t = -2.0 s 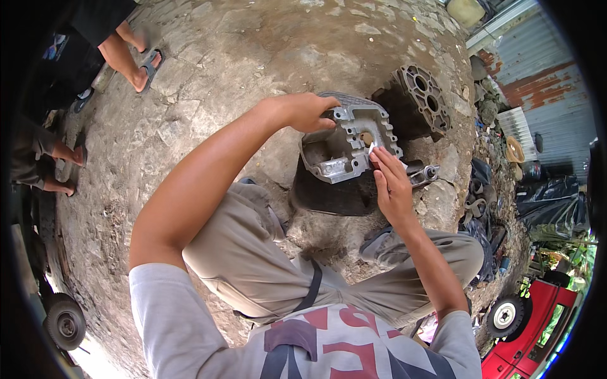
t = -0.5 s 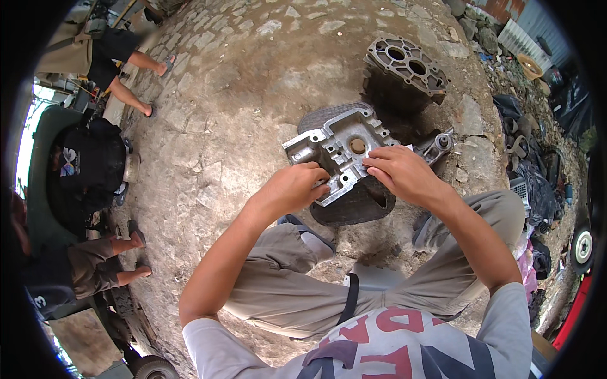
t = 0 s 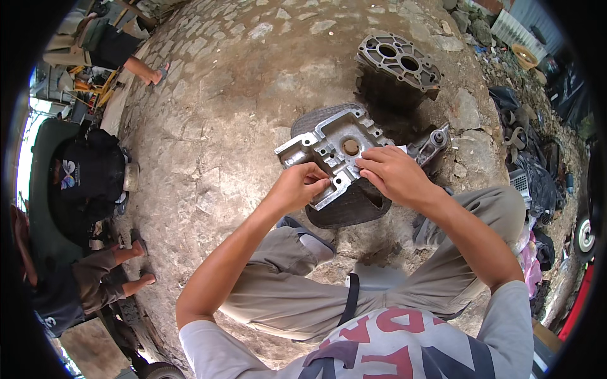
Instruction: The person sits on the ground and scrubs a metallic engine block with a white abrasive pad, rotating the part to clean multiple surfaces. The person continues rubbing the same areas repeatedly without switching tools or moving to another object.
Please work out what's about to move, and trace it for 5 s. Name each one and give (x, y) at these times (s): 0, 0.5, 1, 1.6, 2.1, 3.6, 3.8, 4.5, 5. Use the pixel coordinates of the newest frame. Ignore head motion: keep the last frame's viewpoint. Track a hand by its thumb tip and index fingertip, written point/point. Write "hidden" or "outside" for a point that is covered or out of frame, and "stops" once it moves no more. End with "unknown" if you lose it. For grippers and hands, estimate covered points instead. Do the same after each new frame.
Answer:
red sandpaper with white backing: (384, 154) (364, 154) (346, 200) (346, 194) (354, 175) (369, 155) (382, 134) (342, 177) (360, 150)
left hand: (329, 184)/(325, 182) (322, 163)/(320, 156) (302, 148)/(300, 139) (306, 147)/(294, 158) (314, 146)/(301, 157) (293, 157)/(282, 157) (286, 160)/(277, 136) (298, 148)/(293, 143) (319, 158)/(319, 122)
right hand: (364, 175)/(361, 165) (365, 175)/(359, 160) (340, 225)/(327, 206) (340, 223)/(327, 202) (354, 202)/(340, 184) (371, 169)/(371, 161) (384, 145)/(382, 138) (352, 196)/(346, 180) (369, 153)/(357, 141)

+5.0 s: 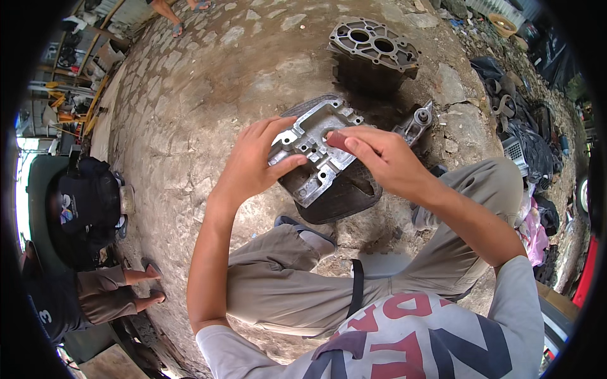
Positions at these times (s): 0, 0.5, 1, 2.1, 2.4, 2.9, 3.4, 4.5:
red sandpaper with white backing: (339, 140) (339, 145) (354, 151) (335, 171) (340, 169) (338, 181) (348, 157) (340, 163)
left hand: (299, 155)/(294, 118) (323, 155)/(322, 148) (336, 157)/(335, 148) (297, 148)/(298, 122) (288, 148)/(287, 124) (277, 160)/(274, 140) (281, 155)/(273, 131) (277, 150)/(269, 145)
right hand: (348, 143)/(334, 132) (350, 144)/(349, 99) (347, 170)/(343, 111) (354, 184)/(328, 168) (355, 182)/(331, 166) (349, 199)/(321, 182) (359, 174)/(334, 156) (358, 175)/(331, 162)

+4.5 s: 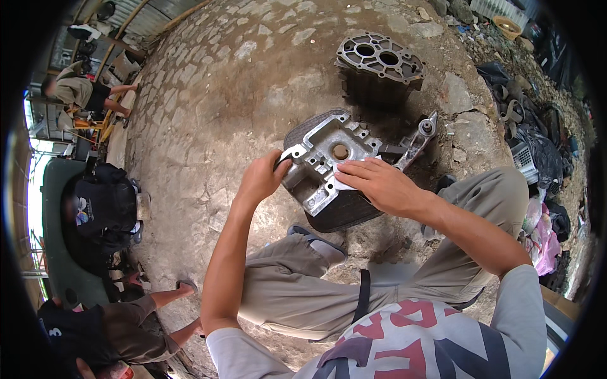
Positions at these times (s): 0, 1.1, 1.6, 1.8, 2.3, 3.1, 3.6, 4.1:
red sandpaper with white backing: (347, 174) (346, 186) (339, 211) (358, 167) (366, 157) (382, 139) (387, 128) (386, 130)
left hand: (289, 163)/(282, 158) (288, 157)/(286, 159) (297, 155)/(294, 159) (300, 151)/(296, 154) (301, 150)/(297, 149) (307, 151)/(302, 147) stops
right hand: (364, 186)/(339, 173) (356, 202)/(331, 186) (355, 222)/(326, 209) (368, 190)/(349, 166) (370, 179)/(363, 157) (387, 156)/(382, 137) (389, 136)/(387, 124) (389, 141)/(385, 127)

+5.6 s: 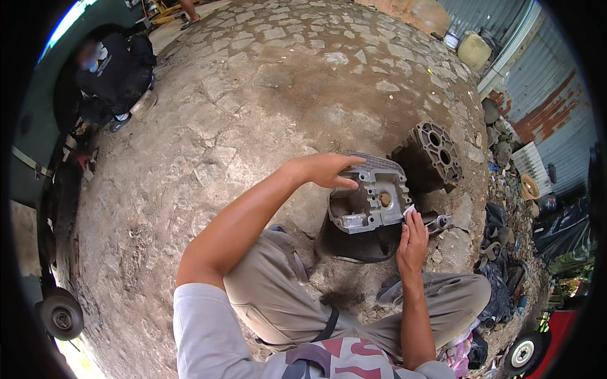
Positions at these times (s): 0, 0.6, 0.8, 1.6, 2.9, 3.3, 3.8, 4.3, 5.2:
red sandpaper with white backing: (410, 213) (413, 212) (413, 212) (401, 217) (378, 224) (367, 228) (377, 228) (378, 226) (392, 219)
left hand: (356, 189)/(363, 161) (353, 186)/(357, 166) (350, 184)/(351, 172) (343, 181)/(343, 172) (325, 184)/(330, 176) (330, 178)/(320, 176) (332, 181)/(318, 174) (327, 180)/(317, 175) (350, 180)/(340, 176)
right hand: (405, 227)/(408, 213) (413, 225)/(413, 213) (411, 225)/(411, 213) (388, 229)/(391, 215) (365, 240)/(369, 221) (352, 244)/(357, 220) (362, 240)/(368, 218) (361, 241)/(366, 219) (378, 232)/(383, 212)

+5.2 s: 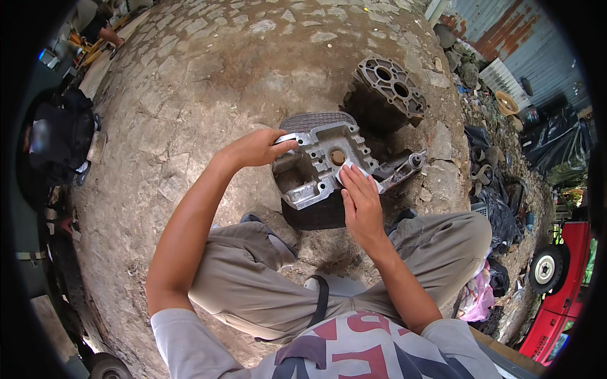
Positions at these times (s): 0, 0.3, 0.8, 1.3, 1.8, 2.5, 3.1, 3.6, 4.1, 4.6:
red sandpaper with white backing: (354, 175) (317, 192) (341, 183) (369, 157) (341, 182) (362, 167) (384, 163) (340, 182) (317, 197) (391, 158)
left hand: (295, 146)/(286, 145) (292, 145)/(286, 145) (292, 145)/(287, 144) (291, 145)/(286, 144) (294, 145)/(286, 144) (296, 143)/(287, 143) (296, 143)/(287, 143) (293, 145)/(286, 144) (294, 145)/(287, 144) (302, 142)/(296, 133)
right hand: (342, 193)/(341, 170) (315, 216)/(310, 192) (331, 203)/(327, 180) (364, 174)/(365, 156) (328, 203)/(326, 180) (352, 185)/(352, 164) (370, 175)/(372, 158) (329, 203)/(326, 181) (309, 220)/(304, 196) (392, 168)/(390, 154)

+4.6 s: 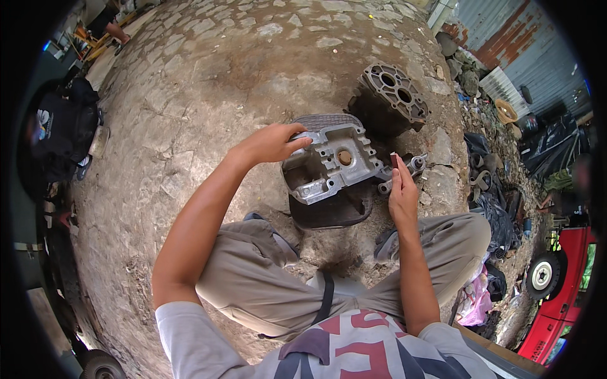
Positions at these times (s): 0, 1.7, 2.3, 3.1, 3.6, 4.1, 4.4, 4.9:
silver metal engine casing: (331, 162) (350, 158) (340, 162) (334, 162) stops
red sandpaper with white backing: (395, 160) (422, 151) (364, 137) (348, 160) (363, 142) (343, 151) (359, 133) (371, 119)
left hand: (310, 141)/(304, 133) (325, 166)/(330, 169) (300, 161)/(288, 143) (296, 175)/(308, 147) (293, 164)/(306, 140) (292, 157)/(300, 144) (294, 155)/(301, 143) (287, 153)/(287, 133)
right hand: (395, 169)/(394, 156) (428, 157)/(421, 148) (382, 156)/(368, 140) (353, 180)/(342, 169) (357, 165)/(349, 155) (340, 175)/(333, 164) (349, 158)/(344, 149) (375, 133)/(367, 125)

